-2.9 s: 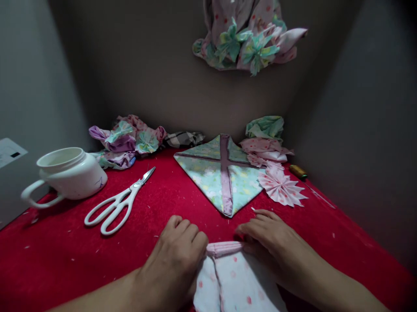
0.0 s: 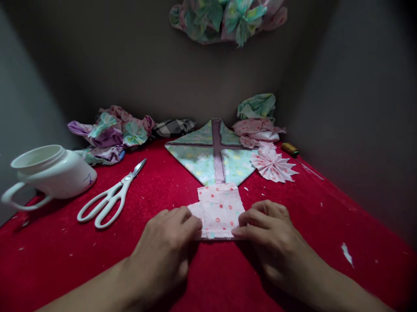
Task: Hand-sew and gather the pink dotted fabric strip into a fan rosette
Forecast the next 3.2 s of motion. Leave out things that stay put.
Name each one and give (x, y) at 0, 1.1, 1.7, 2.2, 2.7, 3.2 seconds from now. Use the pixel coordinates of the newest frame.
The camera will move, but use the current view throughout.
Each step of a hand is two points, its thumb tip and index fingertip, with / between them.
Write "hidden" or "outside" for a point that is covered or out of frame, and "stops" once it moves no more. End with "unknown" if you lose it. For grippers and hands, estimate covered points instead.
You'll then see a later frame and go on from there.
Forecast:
pink dotted fabric strip: (218, 213) (219, 212) (218, 213) (220, 227) (229, 258) (225, 247)
left hand: (186, 234)/(195, 239) (190, 233)/(194, 238) (185, 239)/(194, 240) (185, 257)/(190, 264) (188, 238)/(186, 256) (183, 219)/(186, 229)
right hand: (249, 233)/(234, 240) (243, 233)/(238, 237) (248, 231)/(240, 233) (260, 247)/(258, 258) (245, 222)/(252, 238) (240, 209)/(236, 216)

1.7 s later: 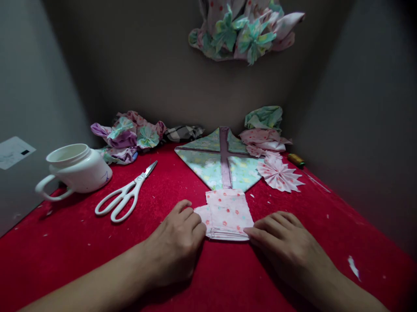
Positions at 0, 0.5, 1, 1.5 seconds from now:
pink dotted fabric strip: (226, 216) (228, 228) (236, 258) (232, 248)
left hand: (194, 238)/(202, 240) (195, 253)/(199, 261) (198, 236)/(196, 253) (192, 218)/(195, 228)
right hand: (255, 234)/(246, 236) (266, 250)/(264, 261) (252, 226)/(258, 242) (247, 213)/(243, 220)

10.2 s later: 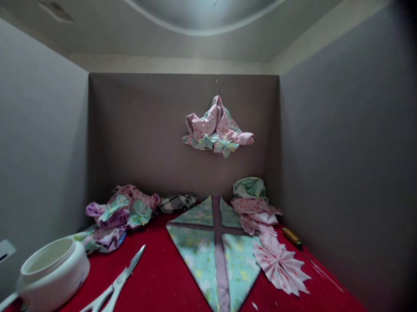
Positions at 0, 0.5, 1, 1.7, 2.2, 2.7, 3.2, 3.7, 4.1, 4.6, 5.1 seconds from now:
pink dotted fabric strip: hidden outside (214, 311) outside outside outside outside outside outside stops

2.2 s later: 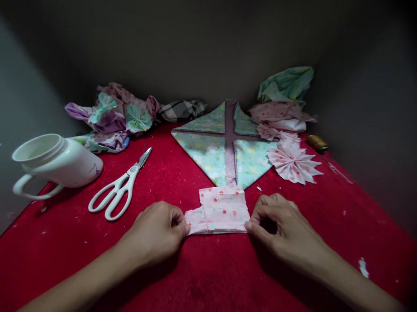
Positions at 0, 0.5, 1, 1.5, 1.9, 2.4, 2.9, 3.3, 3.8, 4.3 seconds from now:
left hand: (186, 225)/(178, 238) (184, 228)/(192, 225) (193, 247)/(210, 230) (204, 239)/(207, 234) (206, 243)/(203, 244) (200, 233)/(206, 230) (198, 234)/(206, 229) (199, 239)/(207, 228) (170, 226)/(187, 200) (178, 231)/(189, 208)
right hand: (247, 221)/(255, 231) (249, 228)/(233, 232) (235, 234)/(235, 245) (233, 229)/(224, 229) (218, 239)/(211, 237) (216, 233)/(217, 241) (215, 232)/(213, 235) (212, 229)/(212, 235) (219, 224)/(212, 225) (221, 226)/(216, 226)

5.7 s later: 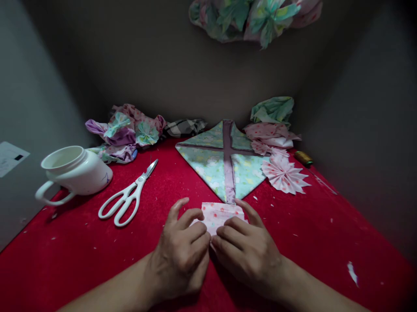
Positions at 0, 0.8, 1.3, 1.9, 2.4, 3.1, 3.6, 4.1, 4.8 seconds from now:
pink dotted fabric strip: (218, 217) (223, 226) (222, 225) (220, 224) (219, 224) (208, 217) (215, 231) (209, 234) (213, 234)
left hand: (206, 245)/(210, 245) (203, 235)/(211, 240) (203, 236)/(209, 241) (199, 230)/(200, 240) (199, 232)/(204, 241) (184, 221)/(188, 226) (191, 235)/(197, 242) (206, 271)/(213, 268) (202, 260)/(210, 260)
right hand: (218, 238)/(217, 247) (229, 260)/(230, 231) (235, 247)/(228, 220) (239, 238)/(239, 243) (233, 245)/(229, 248) (241, 230)/(237, 232) (248, 230)/(244, 232) (215, 279)/(204, 243) (227, 246)/(220, 254)

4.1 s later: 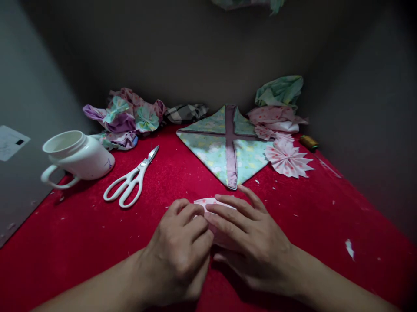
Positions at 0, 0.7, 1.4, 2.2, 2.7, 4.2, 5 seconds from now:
pink dotted fabric strip: (210, 212) (214, 213) (215, 200) (233, 254) (235, 254) (239, 242) (240, 241)
left hand: (207, 244)/(214, 242) (203, 235)/(211, 236) (186, 205)/(194, 207) (202, 223)/(199, 229) (199, 218)/(199, 228) (198, 214)/(204, 220) (198, 215)/(203, 222)
right hand: (216, 251)/(205, 220) (227, 223)/(221, 231) (237, 197)/(233, 201) (252, 219)/(249, 228) (256, 217)/(248, 218) (259, 209)/(249, 215) (249, 209)/(250, 214)

